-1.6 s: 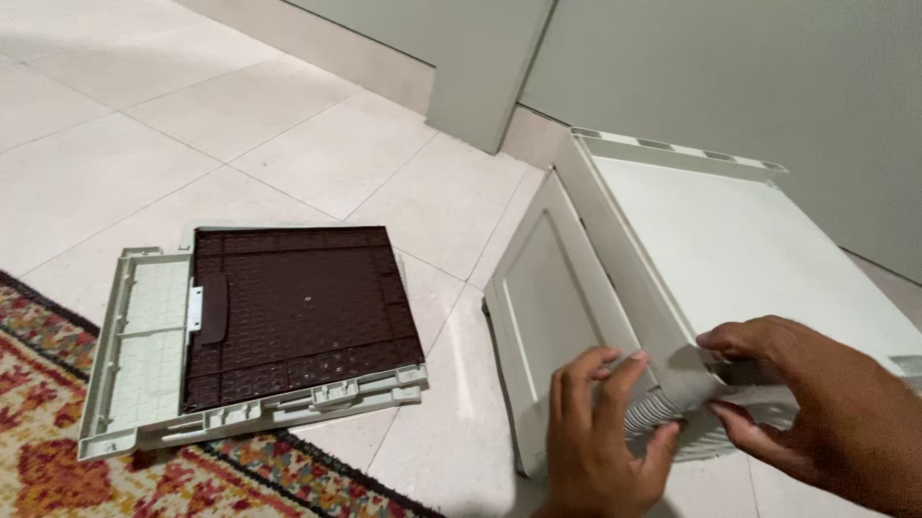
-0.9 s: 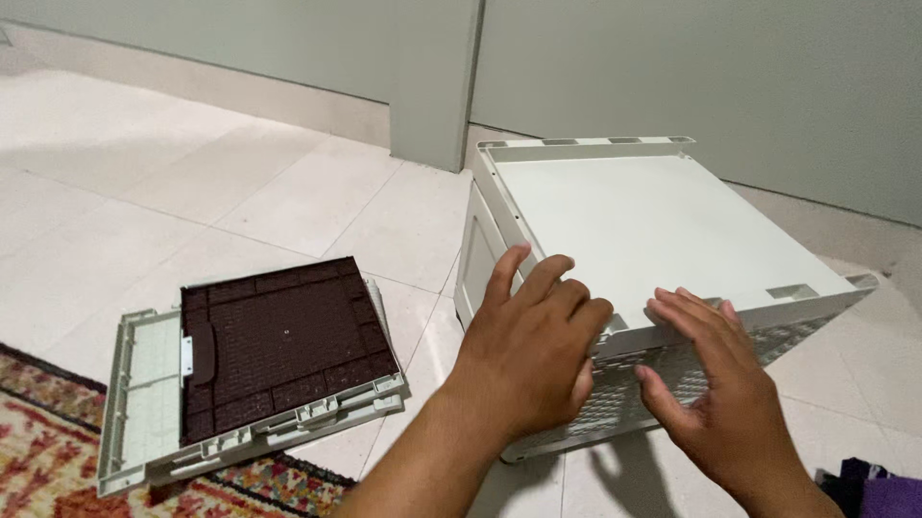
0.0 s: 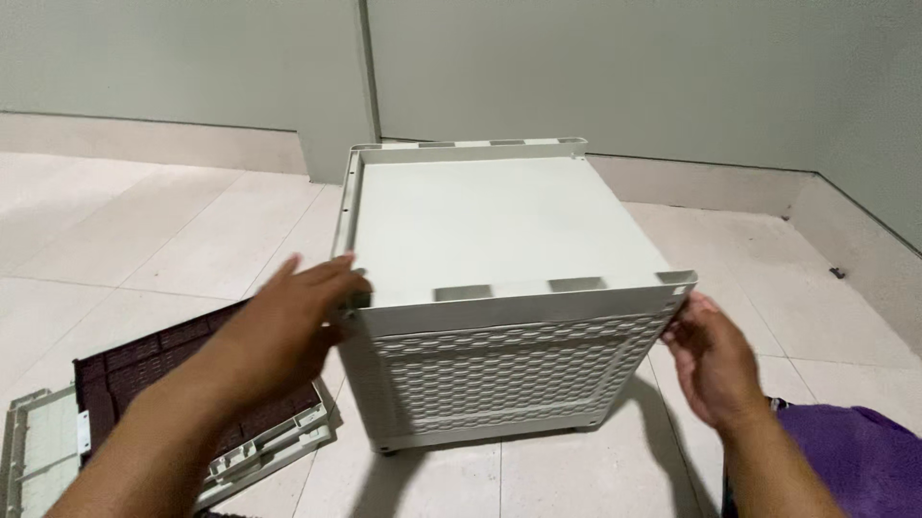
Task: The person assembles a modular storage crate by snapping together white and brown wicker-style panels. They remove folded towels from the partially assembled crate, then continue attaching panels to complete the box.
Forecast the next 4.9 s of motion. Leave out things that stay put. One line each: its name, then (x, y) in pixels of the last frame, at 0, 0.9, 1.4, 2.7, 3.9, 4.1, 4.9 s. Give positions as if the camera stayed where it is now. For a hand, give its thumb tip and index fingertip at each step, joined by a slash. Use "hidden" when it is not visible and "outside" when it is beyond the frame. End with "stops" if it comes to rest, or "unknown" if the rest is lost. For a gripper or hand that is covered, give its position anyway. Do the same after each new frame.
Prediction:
white square plastic top panel: (490, 230) (527, 232) (529, 232) (535, 236) (455, 226) (428, 234) (393, 252)
white wicker-style crate body: (497, 367) (464, 379) (470, 381) (462, 385) (489, 372) stops
left hand: (345, 335)/(375, 298) (658, 350)/(660, 304) (668, 355)/(648, 315) (658, 354)/(662, 313) (338, 330)/(309, 304) (327, 331)/(308, 299) (348, 348)/(307, 303)
right hand: (689, 294)/(655, 292) (663, 350)/(661, 334) (667, 348)/(662, 333) (666, 356)/(664, 337) (417, 331)/(408, 283) (335, 331)/(309, 264) (311, 350)/(295, 299)

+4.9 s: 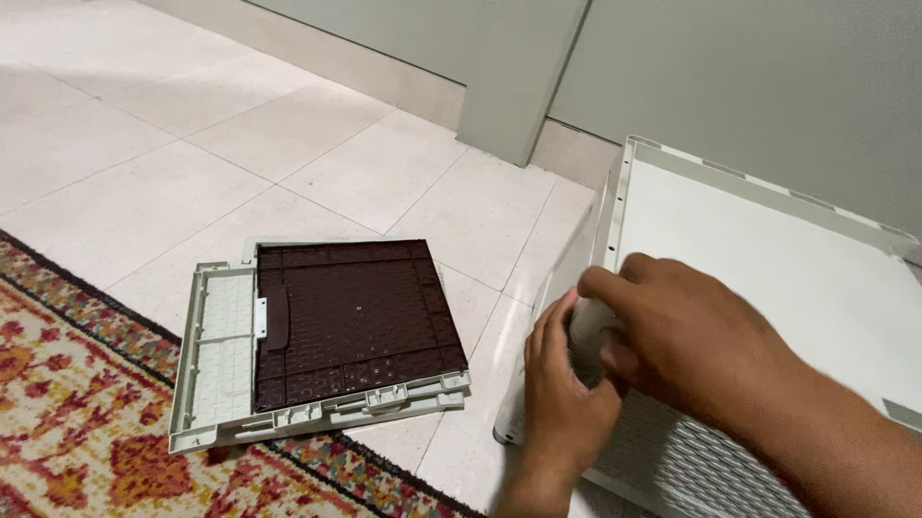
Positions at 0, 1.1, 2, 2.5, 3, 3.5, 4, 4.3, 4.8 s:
white square plastic top panel: (771, 295) (755, 273) (757, 286) (754, 250) (773, 266) (789, 281) (810, 290) (824, 294) (852, 295)
left hand: (625, 363)/(570, 293) (654, 402)/(601, 324) (667, 398)/(608, 336) (684, 381)/(623, 329) (679, 382)/(619, 319) (669, 381)/(611, 309) (678, 322)/(610, 301) (691, 316)/(621, 299) (749, 319)/(658, 291)
right hand: (606, 356)/(588, 292) (646, 385)/(631, 323) (652, 401)/(633, 334) (679, 385)/(662, 326) (668, 377)/(657, 310) outside outside outside outside

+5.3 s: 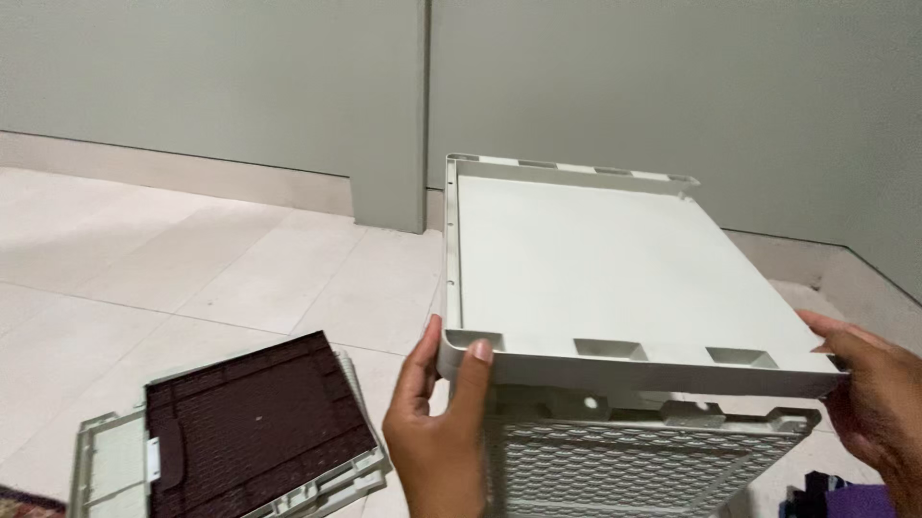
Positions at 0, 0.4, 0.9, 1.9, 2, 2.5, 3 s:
white square plastic top panel: (598, 268) (467, 236) (180, 259) (172, 401) (179, 405) (193, 405) (189, 411)
left hand: (480, 342)/(438, 325) (277, 325)/(270, 321) outside outside outside outside outside
right hand: (820, 347)/(802, 324) (677, 297)/(667, 276) (437, 290)/(448, 258) (340, 402)/(357, 374) (345, 404)/(362, 378) (347, 399)/(362, 385) (375, 449)/(383, 402)

